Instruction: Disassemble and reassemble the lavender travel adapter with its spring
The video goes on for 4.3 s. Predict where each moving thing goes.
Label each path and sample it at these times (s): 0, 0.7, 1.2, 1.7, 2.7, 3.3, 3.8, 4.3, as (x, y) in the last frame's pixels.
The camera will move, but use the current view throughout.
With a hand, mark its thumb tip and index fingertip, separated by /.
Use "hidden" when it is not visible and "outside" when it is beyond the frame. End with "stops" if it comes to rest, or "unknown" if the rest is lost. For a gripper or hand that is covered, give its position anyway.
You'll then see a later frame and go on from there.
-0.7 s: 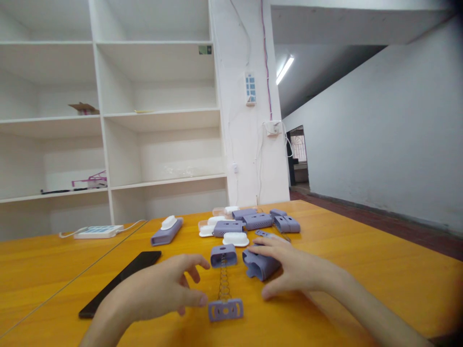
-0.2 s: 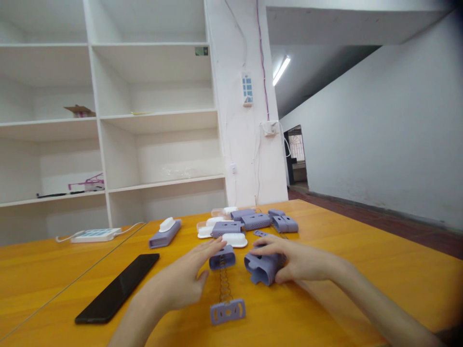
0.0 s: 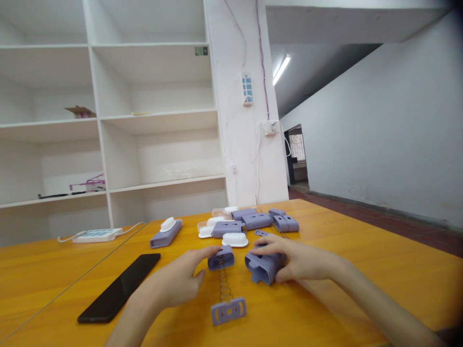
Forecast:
lavender end cap with spring and plate: (221, 259) (181, 297) (205, 308) (207, 303) (211, 302) (212, 303) (223, 289) (193, 287)
left hand: (204, 272)/(219, 250) (194, 298)/(198, 274) (209, 344)/(215, 289) (214, 319)/(209, 303) (222, 313)/(215, 303) (220, 319)/(215, 308) (235, 299)/(233, 280) (240, 276)/(239, 281)
right hand: (281, 284)/(251, 257) (280, 284)/(251, 257) (278, 283)/(255, 249) (277, 285)/(257, 244) stops

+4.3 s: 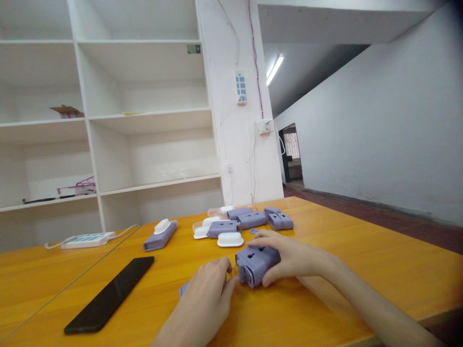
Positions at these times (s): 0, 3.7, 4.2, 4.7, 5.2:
lavender end cap with spring and plate: (185, 290) (234, 335) (234, 329) (234, 324) (237, 328)
lavender adapter body: (258, 262) (268, 327) (271, 304) (270, 308) (270, 308)
left hand: (234, 277)/(233, 282) (222, 296)/(231, 302) unknown
right hand: (269, 290)/(248, 245) (249, 346)/(233, 296) (295, 346)/(264, 267) (283, 346)/(259, 272) outside/(257, 274)

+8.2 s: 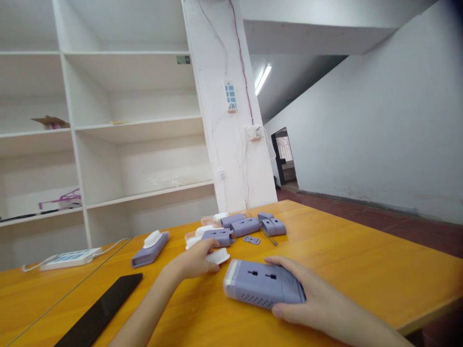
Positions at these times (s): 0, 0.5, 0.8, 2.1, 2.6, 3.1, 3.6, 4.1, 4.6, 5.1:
lavender adapter body: (259, 284) (257, 286) (257, 286) (266, 291) (266, 290) (266, 293) (262, 291) (264, 293) stops
white oval brush attachment: (218, 256) (217, 261) (217, 260) (263, 268) (261, 268) (264, 270) (262, 264) (263, 270) (265, 274) (266, 274)
left hand: (216, 271)/(220, 251) (217, 267)/(213, 263) (219, 270)/(222, 249) (267, 286)/(270, 257) (263, 284)/(268, 256) (268, 289)/(272, 261) (269, 279)/(271, 254) (266, 283)/(270, 258) (267, 290)/(272, 260) (268, 290)/(271, 261)
right hand: (279, 310)/(268, 261) (280, 311)/(266, 263) (278, 310)/(267, 264) (281, 311)/(263, 249) (284, 314)/(264, 248) (282, 312)/(264, 248) (283, 315)/(264, 251) (284, 316)/(266, 248) (284, 315)/(265, 248) (283, 316)/(264, 252)

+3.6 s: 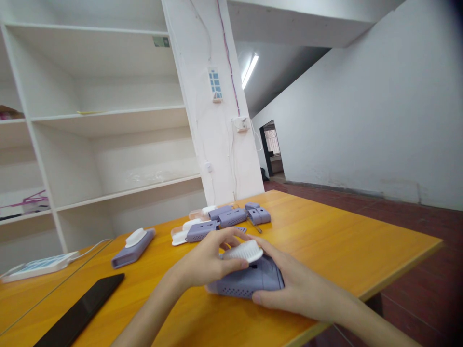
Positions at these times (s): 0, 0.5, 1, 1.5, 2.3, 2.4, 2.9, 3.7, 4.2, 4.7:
lavender adapter body: (242, 280) (244, 281) (246, 282) (246, 282) (259, 279) stops
white oval brush attachment: (243, 254) (244, 259) (246, 262) (247, 262) (252, 259) (252, 259) (252, 260) (250, 261) (247, 259) (246, 257)
left hand: (248, 267)/(252, 242) (246, 271)/(251, 246) (247, 278)/(253, 248) (248, 277)/(252, 250) (269, 263)/(257, 250) (265, 261)/(256, 250) (264, 263)/(257, 256) (259, 263)/(255, 260) (259, 261)/(250, 252) (258, 262)/(250, 255)
right hand: (261, 300)/(245, 240) (262, 301)/(248, 237) (262, 299)/(246, 238) (261, 300)/(245, 241) (259, 299)/(250, 230) (259, 300)/(249, 230) (259, 301)/(245, 240) stops

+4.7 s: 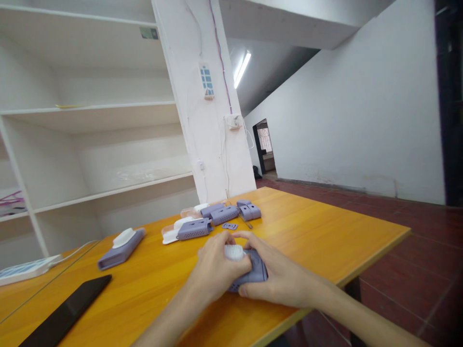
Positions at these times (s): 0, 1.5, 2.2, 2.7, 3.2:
lavender adapter body: (247, 273) (222, 278) (198, 280) (178, 273) (156, 267)
white oval brush attachment: (234, 253) (217, 260) (192, 263) (173, 258) (152, 259)
left hand: (245, 257)/(238, 251) (226, 301)/(205, 241) (183, 303)/(196, 249) (187, 270)/(190, 243) (162, 290)/(163, 250)
right hand: (247, 296)/(233, 237) (209, 270)/(207, 261) (196, 259)/(191, 255) (205, 253)/(199, 254) (211, 259)/(203, 258)

